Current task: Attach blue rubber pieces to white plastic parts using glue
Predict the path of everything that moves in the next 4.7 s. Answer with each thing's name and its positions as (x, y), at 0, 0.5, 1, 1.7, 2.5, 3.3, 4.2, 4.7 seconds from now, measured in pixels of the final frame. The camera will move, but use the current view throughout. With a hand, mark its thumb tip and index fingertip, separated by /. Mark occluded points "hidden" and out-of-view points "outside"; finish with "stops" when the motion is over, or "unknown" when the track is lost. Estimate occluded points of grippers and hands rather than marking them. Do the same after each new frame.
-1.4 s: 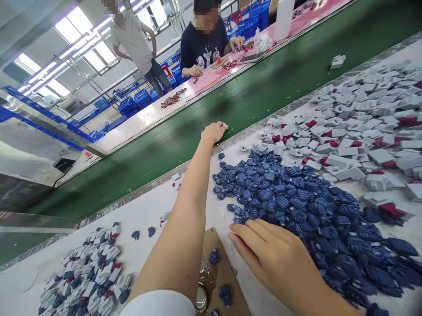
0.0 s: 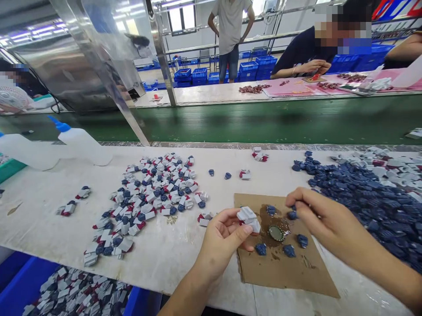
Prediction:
white and red plastic part: (248, 218) (257, 223) (253, 226) (268, 241) hidden (210, 175) stops
white and red plastic part: (245, 174) (245, 174) (245, 174) (245, 174) (245, 174) (245, 193) (254, 202) (257, 205)
blue rubber piece: (293, 208) (283, 219) (279, 231) (274, 252) hidden (213, 171) stops
left hand: (259, 225)/(248, 214) (268, 234)/(250, 221) (265, 232)/(246, 226) (281, 253)/(261, 242) (236, 188)/(230, 173) (249, 192)/(248, 187) (261, 206)/(252, 198) (268, 209)/(260, 204)
right hand: (291, 201)/(284, 206) (284, 226)/(286, 232) (276, 229)/(285, 242) (277, 241)/(285, 253) (322, 211)/(317, 206) (319, 208)/(307, 209) (331, 237)/(319, 233) (268, 225)/(280, 239)

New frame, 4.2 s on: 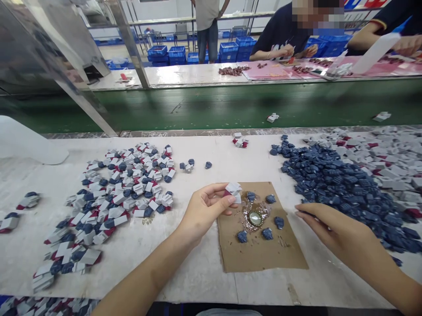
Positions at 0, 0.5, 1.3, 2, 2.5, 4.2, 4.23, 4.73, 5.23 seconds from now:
white and red plastic part: (233, 192) (236, 196) (244, 202) (251, 213) (250, 207) hidden hidden hidden hidden
white and red plastic part: (272, 117) (272, 117) (272, 117) (272, 117) (272, 117) (182, 118) (182, 120) (193, 136) (190, 179)
blue rubber piece: hidden hidden (257, 207) (262, 207) (266, 207) hidden hidden hidden hidden
left hand: (240, 196)/(231, 188) (246, 199)/(239, 194) (252, 207)/(244, 201) (264, 220)/(250, 216) (260, 215)/(242, 205) (184, 111)/(178, 106) (186, 112)/(181, 108) (204, 125)/(199, 140) (196, 170)/(195, 171)
right hand: (303, 217)/(293, 214) (247, 213)/(259, 224) (255, 196)/(265, 214) (258, 206)/(237, 192) (321, 133)/(256, 150) unknown

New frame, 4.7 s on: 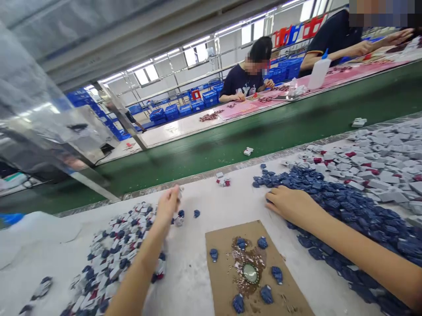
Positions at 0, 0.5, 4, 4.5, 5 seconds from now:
white and red plastic part: (179, 190) (180, 235) hidden hidden hidden
white and red plastic part: (249, 151) (249, 151) (201, 251) (232, 264) (226, 258)
blue rubber piece: hidden hidden (254, 251) (254, 273) (241, 274)
left hand: (183, 183)/(185, 192) (173, 234)/(181, 228) (198, 257)/(203, 247) (222, 281)/(221, 261) (219, 277)/(220, 263)
right hand: (271, 202)/(272, 207) (263, 224)/(259, 227) (266, 254)/(260, 241) (251, 274)/(261, 281) (237, 270)/(247, 280)

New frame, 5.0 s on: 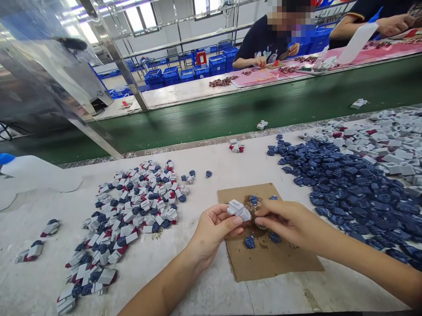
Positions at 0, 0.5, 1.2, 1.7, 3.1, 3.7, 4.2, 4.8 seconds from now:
white and red plastic part: (239, 210) (243, 215) (195, 204) hidden hidden hidden hidden hidden
white and red plastic part: (262, 125) (262, 125) (262, 125) (237, 126) (233, 210) (238, 218) (207, 218) (210, 227)
white and red plastic part: (359, 104) (359, 104) (359, 104) (359, 104) (359, 104) (359, 104) (359, 104) (273, 110)
blue rubber piece: (263, 218) (255, 215) (192, 210) hidden hidden hidden hidden hidden
blue rubber piece: hidden hidden hidden hidden hidden (252, 221) (215, 219) (217, 223)
left hand: (249, 217)/(241, 209) (255, 225)/(245, 215) (191, 207)/(191, 197) (236, 128)/(232, 125) (246, 218)/(241, 205) (254, 234)/(240, 218) (204, 230)/(209, 213) (254, 123)/(256, 119)
right hand: (256, 216)/(262, 225) (252, 210)/(259, 219) (292, 175)/(280, 173) (301, 158)/(294, 162) (262, 217)/(257, 226) (251, 224)/(258, 228) (255, 214)/(245, 208) (321, 158)/(307, 164)

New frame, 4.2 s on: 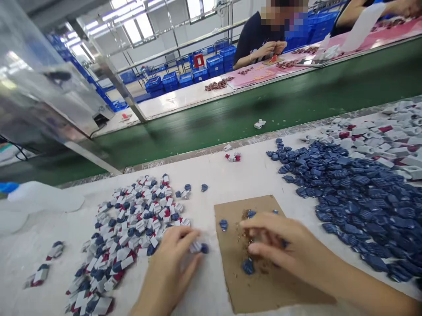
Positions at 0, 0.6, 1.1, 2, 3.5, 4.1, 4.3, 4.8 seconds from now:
white and red plastic part: (196, 248) (199, 258) (201, 268) hidden hidden hidden hidden hidden
white and red plastic part: (260, 124) (258, 120) (223, 194) (203, 236) (215, 229) (218, 229) (218, 230) (228, 241)
blue rubber piece: (204, 248) (206, 253) (208, 257) hidden hidden hidden hidden hidden
blue rubber piece: hidden hidden hidden (270, 186) (259, 238) (261, 234) (259, 238) (252, 246)
left hand: (198, 255)/(204, 234) (251, 128)/(253, 123) (221, 200)/(223, 176) (216, 227)/(214, 214) (226, 226)/(221, 219) (227, 226)/(221, 219) (229, 230)/(223, 221) (241, 250)/(238, 229)
right hand: (247, 242)/(239, 231) (323, 171)/(308, 176) (283, 175)/(284, 176) (270, 187)/(266, 187) (269, 241)/(255, 234) (276, 244)/(270, 252) (269, 240)/(269, 251) (248, 250)/(256, 247)

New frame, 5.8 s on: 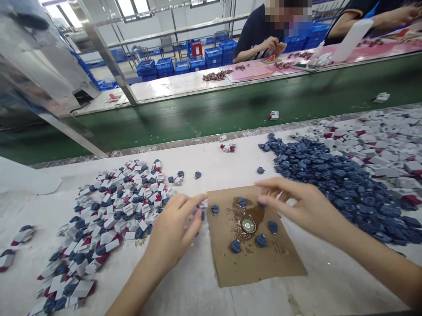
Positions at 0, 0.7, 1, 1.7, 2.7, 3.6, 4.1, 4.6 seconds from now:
white and red plastic part: (202, 205) hidden hidden (181, 213) (181, 213) (181, 213) hidden hidden
white and red plastic part: (274, 115) (274, 115) (270, 109) (209, 245) (230, 259) (242, 253) hidden hidden
white and red plastic part: (382, 97) (382, 97) (382, 97) (382, 97) (382, 97) (382, 97) (382, 97) (289, 105)
blue rubber piece: (202, 215) hidden hidden hidden (189, 216) (189, 216) hidden hidden
blue rubber piece: hidden hidden hidden (249, 220) (251, 253) (255, 255) hidden hidden
left hand: (200, 212)/(207, 200) (260, 115)/(255, 108) (262, 116)/(258, 111) (214, 244)/(201, 217) (242, 265)/(225, 244) (252, 264)/(239, 249) (219, 178)/(223, 160) (285, 111)/(279, 107)
right hand: (257, 196)/(251, 189) (272, 166)/(260, 166) unknown

